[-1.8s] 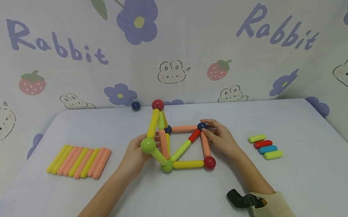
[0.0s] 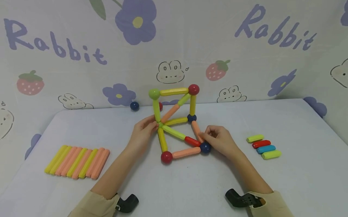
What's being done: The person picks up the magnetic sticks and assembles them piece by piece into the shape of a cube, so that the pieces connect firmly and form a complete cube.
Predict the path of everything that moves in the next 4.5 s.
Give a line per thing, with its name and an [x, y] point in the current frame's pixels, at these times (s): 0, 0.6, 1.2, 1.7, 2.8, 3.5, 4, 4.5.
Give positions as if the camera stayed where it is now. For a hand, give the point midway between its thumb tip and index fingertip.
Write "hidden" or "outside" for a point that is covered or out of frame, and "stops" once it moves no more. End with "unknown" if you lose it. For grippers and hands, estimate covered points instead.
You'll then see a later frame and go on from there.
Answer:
long pink magnetic stick: [100, 165] [100, 165] [101, 164] [101, 163] [125, 160] [161, 141] stops
left hand: [161, 118] [164, 118] [123, 135] [115, 148] [135, 146] [166, 134] [165, 131] [158, 112]
right hand: [203, 135] [203, 134] [202, 127] stops

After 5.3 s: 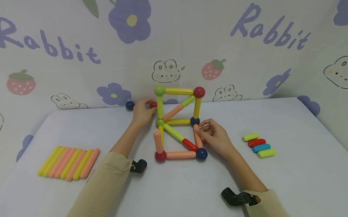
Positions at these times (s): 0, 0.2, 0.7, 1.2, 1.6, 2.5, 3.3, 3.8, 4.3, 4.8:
red magnetic ball: [153, 105] [153, 105] [150, 109] [147, 117] [151, 125] [153, 128] stops
long pink magnetic stick: [90, 163] [90, 163] [90, 163] [90, 163] [90, 163] hidden [95, 165] [104, 166] [118, 155] [133, 127]
left hand: [159, 104] [159, 105] [156, 108] [153, 115] [157, 123] [122, 131] [109, 150] [121, 157] [129, 139] [135, 116]

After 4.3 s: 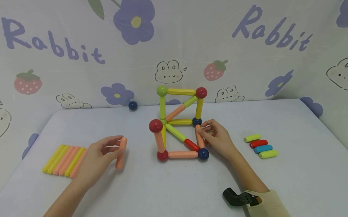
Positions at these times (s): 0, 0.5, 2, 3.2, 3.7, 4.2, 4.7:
long pink magnetic stick: [121, 154] [135, 126] [158, 110] stops
left hand: [132, 139] [137, 116] [165, 92] [153, 100] [119, 116] [99, 139] [110, 152]
right hand: [200, 127] [200, 127] [201, 127] [200, 127] [200, 127] [200, 127] [214, 122]

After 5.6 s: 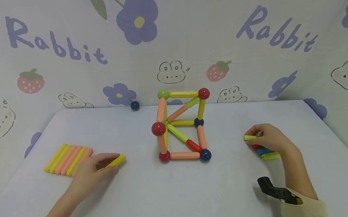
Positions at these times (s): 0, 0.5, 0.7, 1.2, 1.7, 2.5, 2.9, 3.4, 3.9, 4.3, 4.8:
long yellow magnetic stick: [113, 164] [144, 167] [157, 168] [174, 162] [180, 160] [179, 162] [180, 173] [182, 177] [160, 175] [145, 152] [150, 142]
short lime-green magnetic stick: [252, 137] [235, 133] [225, 132] [204, 141] [198, 145] [197, 145] [198, 151] [180, 145] [154, 147] [131, 130] [133, 124]
left hand: [128, 156] [155, 160] [165, 161] [181, 155] [186, 153] [185, 153] [188, 158] [186, 157] [164, 154] [147, 137] [149, 128]
right hand: [242, 136] [226, 132] [216, 132] [200, 141] [194, 146] [198, 138] [199, 130] stops

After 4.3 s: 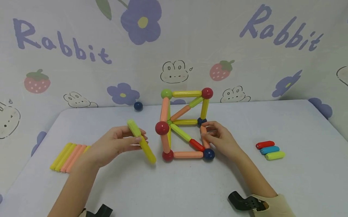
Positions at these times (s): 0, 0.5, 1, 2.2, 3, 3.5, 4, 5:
long yellow magnetic stick: [147, 149] [152, 140] [157, 135] hidden hidden hidden hidden [168, 129]
short lime-green magnetic stick: [134, 128] [136, 123] [148, 116] hidden hidden hidden hidden [171, 107]
left hand: [150, 136] [151, 126] [159, 121] [167, 110] [169, 102] [161, 110] [159, 140] [164, 144]

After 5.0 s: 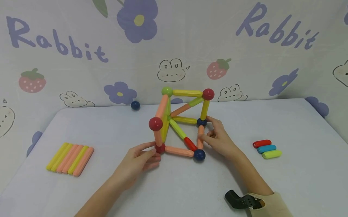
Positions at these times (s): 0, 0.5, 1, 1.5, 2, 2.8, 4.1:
long pink magnetic stick: [158, 137] [152, 118] [157, 104] [160, 105] stops
red magnetic ball: [156, 124] [149, 105] [155, 91] [158, 92] stops
long pink magnetic stick: [162, 107] [165, 94] [174, 89] [178, 91] stops
long yellow magnetic stick: [165, 128] [163, 114] [170, 107] [172, 108] stops
short lime-green magnetic stick: [169, 106] [173, 97] [184, 96] [187, 99] stops
long pink magnetic stick: [83, 162] [83, 162] [83, 162] [83, 162] [89, 162] [96, 164] [156, 134]
left hand: [161, 143] [157, 130] [162, 123] [156, 130] [112, 142] [114, 154] [161, 126]
right hand: [203, 124] [206, 125] [202, 131] stops

